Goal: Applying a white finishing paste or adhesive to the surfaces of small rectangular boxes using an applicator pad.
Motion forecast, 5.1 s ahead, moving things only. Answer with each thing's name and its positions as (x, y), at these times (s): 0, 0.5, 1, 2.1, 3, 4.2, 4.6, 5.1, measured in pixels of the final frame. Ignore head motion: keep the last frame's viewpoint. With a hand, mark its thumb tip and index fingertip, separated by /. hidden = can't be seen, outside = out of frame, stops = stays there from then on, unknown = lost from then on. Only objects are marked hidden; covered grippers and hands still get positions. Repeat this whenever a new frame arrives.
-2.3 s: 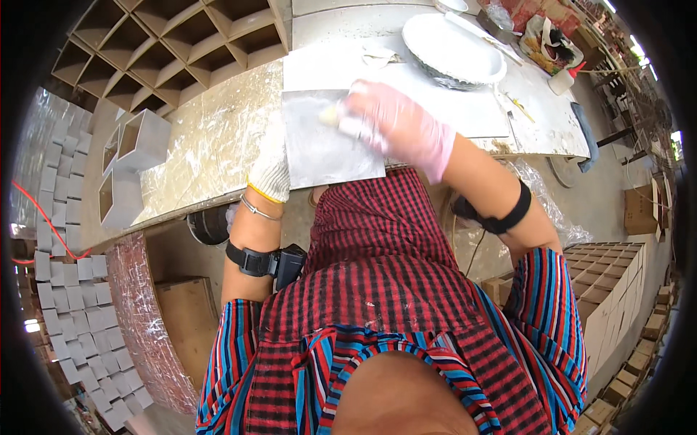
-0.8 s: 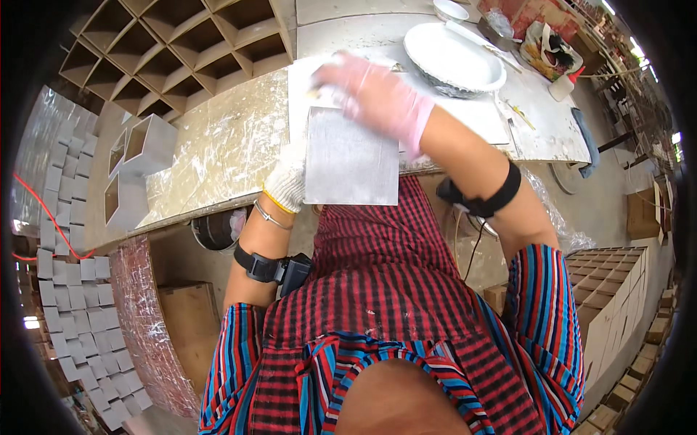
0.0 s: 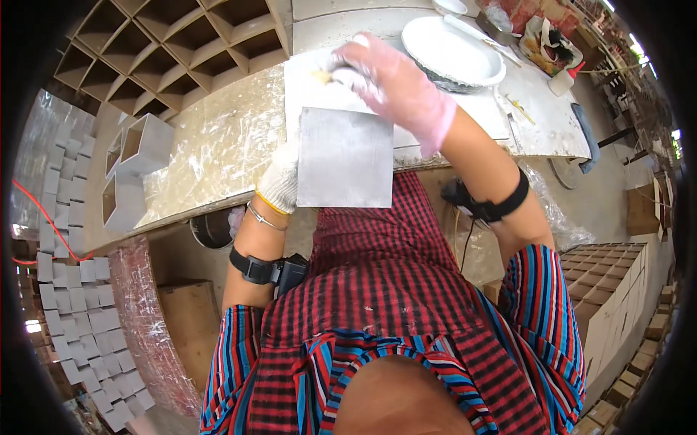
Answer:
beige applicator pad: (323, 76) (332, 128) (392, 113) (378, 87) (329, 84) (364, 84) (284, 69) (308, 76)
white-coated open box: (345, 158) (335, 153) (311, 116) (316, 123) (323, 155) (277, 153) (291, 173) (279, 177)
left hand: (301, 134)/(327, 125) (289, 135)/(321, 121) (323, 171)/(321, 138) (288, 123)/(296, 113) (266, 139)/(291, 125) (312, 193)/(312, 137) (313, 225)/(324, 170) (305, 220)/(319, 185)
right hand: (346, 91)/(334, 72) (361, 130)/(347, 118) (400, 109)/(391, 95) (392, 72)/(376, 59) (357, 88)/(348, 71) (371, 92)/(367, 69) (313, 67)/(288, 50) (346, 78)/(320, 58)

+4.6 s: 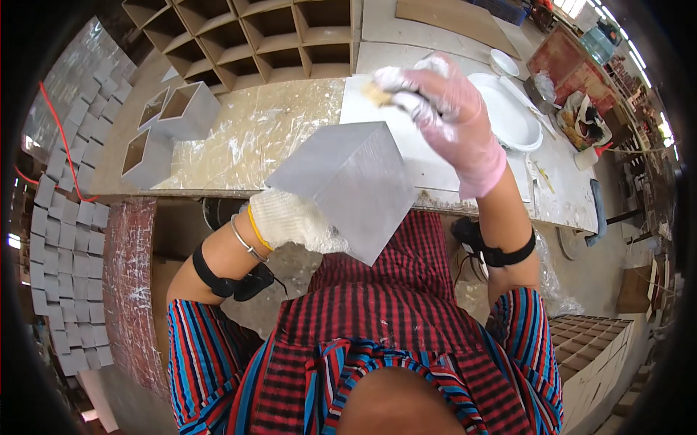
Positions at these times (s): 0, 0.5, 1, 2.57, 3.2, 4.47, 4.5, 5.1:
beige applicator pad: (378, 95) (384, 103) (411, 151) (402, 161) (403, 160) (401, 159) stops
white-coated open box: (348, 187) (341, 186) (161, 115) (140, 98) stops
white-coated open box: (190, 111) (190, 111) (190, 111) (201, 118) (123, 140) (127, 157) (127, 156) (131, 140)
left hand: (350, 239)/(374, 192) (345, 233)/(365, 204) (132, 102)/(154, 100) (196, 119)/(205, 114) (107, 141)/(118, 132) (123, 143)/(129, 140) (123, 143)/(129, 141) (125, 130)/(130, 126)
right hand: (400, 100)/(390, 80) (416, 117)/(399, 92) (422, 160)/(414, 148) (414, 164)/(410, 156) (415, 164)/(413, 155) (413, 164)/(412, 155) (413, 164)/(412, 155) (411, 164)/(406, 153)

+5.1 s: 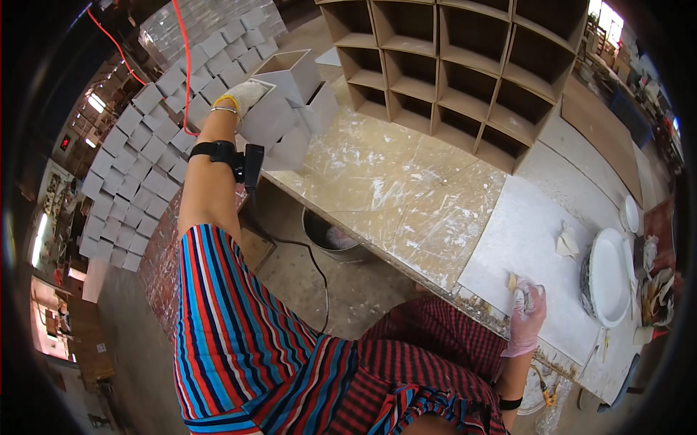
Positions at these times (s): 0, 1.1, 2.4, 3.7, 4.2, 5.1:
beige applicator pad: (514, 283) (512, 284) (512, 284) (513, 287) (505, 291) (577, 326)
white-coated open box: (265, 114) (286, 90) (272, 115) stops
brown fiberboard box: hidden hidden hidden outside outside (525, 266)
left hand: (262, 99)/(268, 97) (294, 67)/(290, 66) (293, 64)/(289, 58) outside unknown
right hand: (522, 294)/(524, 283) (520, 295)/(522, 284) (520, 294)/(523, 284) (511, 296)/(523, 285) (503, 305)/(518, 285) (579, 331)/(577, 315)

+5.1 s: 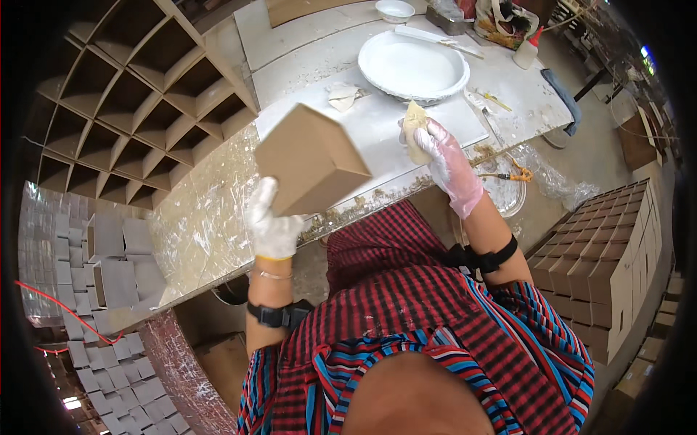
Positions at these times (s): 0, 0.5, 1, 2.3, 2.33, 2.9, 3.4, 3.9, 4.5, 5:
beige applicator pad: (415, 130) (391, 109) (349, 135) (423, 73) (423, 74) (410, 69) (322, 129) (300, 181) (311, 206) (350, 133)
brown fiberboard box: (310, 160) (320, 166) (321, 161) (324, 164) (325, 164) (317, 167) (315, 169) (308, 178) (308, 180) (325, 173)
left hand: (260, 183)/(275, 164) (297, 181)/(300, 166) (277, 183)/(290, 168) (279, 186)/(281, 163) (278, 185)/(282, 162) (276, 189)/(270, 166) (291, 189)/(273, 164) (286, 205)/(271, 172) (289, 206)/(273, 171) (295, 201)/(269, 166)
right hand: (420, 132)/(405, 124) (397, 111)/(387, 100) (356, 143)/(358, 124) (427, 72)/(420, 62) (430, 73)/(423, 63) (411, 72)/(404, 66) (323, 136)/(321, 118) (304, 187)/(301, 171) (336, 219)/(312, 201) (364, 138)/(357, 134)

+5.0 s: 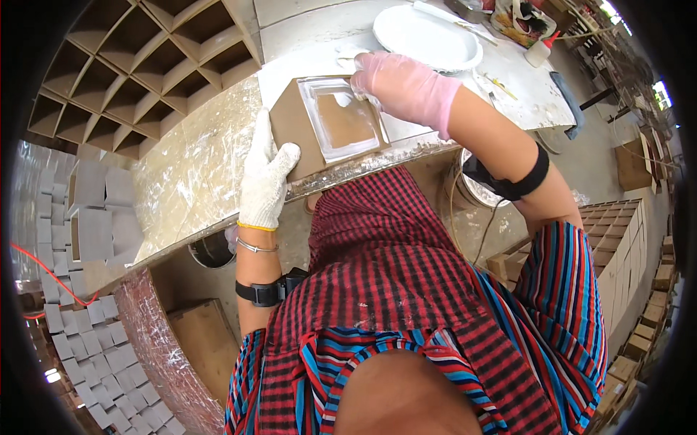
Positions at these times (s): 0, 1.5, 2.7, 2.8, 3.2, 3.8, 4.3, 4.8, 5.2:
beige applicator pad: (360, 87) (368, 79) (329, 104) (312, 86) (301, 86) (258, 88) (290, 161) (363, 127) (351, 133)
brown fiberboard box: (328, 125) (333, 117) (315, 124) stops
left hand: (295, 147)/(271, 112) (295, 137)/(273, 107) (274, 146)/(272, 119) (275, 146)/(273, 120) (275, 149)/(271, 124) (280, 148)/(272, 124) (281, 148)/(275, 122) (275, 145)/(273, 121) (274, 144)/(272, 121)
right hand: (375, 94)/(367, 90) (363, 86)/(361, 61) (335, 112)/(320, 93) (316, 98)/(304, 83) (311, 100)/(294, 86) (270, 95)/(254, 87) (318, 154)/(294, 149) (382, 133)/(361, 122) (374, 140)/(354, 128)

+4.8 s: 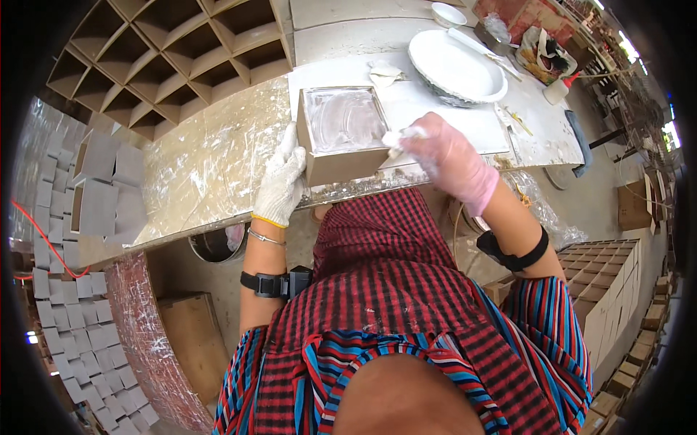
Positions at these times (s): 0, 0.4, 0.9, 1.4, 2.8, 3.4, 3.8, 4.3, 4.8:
beige applicator pad: (392, 145) (380, 148) (341, 100) (299, 111) (383, 103) (400, 111) (417, 155) (421, 174) (400, 192)
brown fiberboard box: (343, 133) (341, 133) (343, 134) (345, 136) (347, 135) (359, 141) (363, 147) (368, 157) (362, 163)
left hand: (302, 148)/(300, 124) (300, 148)/(299, 125) (302, 151)/(300, 127) (301, 154)/(296, 129) (304, 151)/(298, 124) (320, 159)/(301, 121) (333, 164)/(309, 121) (347, 177)/(314, 126) (338, 188)/(305, 133)
right hand: (409, 153)/(391, 139) (401, 159)/(385, 145) (362, 107)/(348, 90) (310, 101)/(299, 91) (406, 112)/(399, 96) (413, 120)/(399, 105) (432, 164)/(414, 145) (430, 185)/(420, 166) (404, 202)/(393, 180)

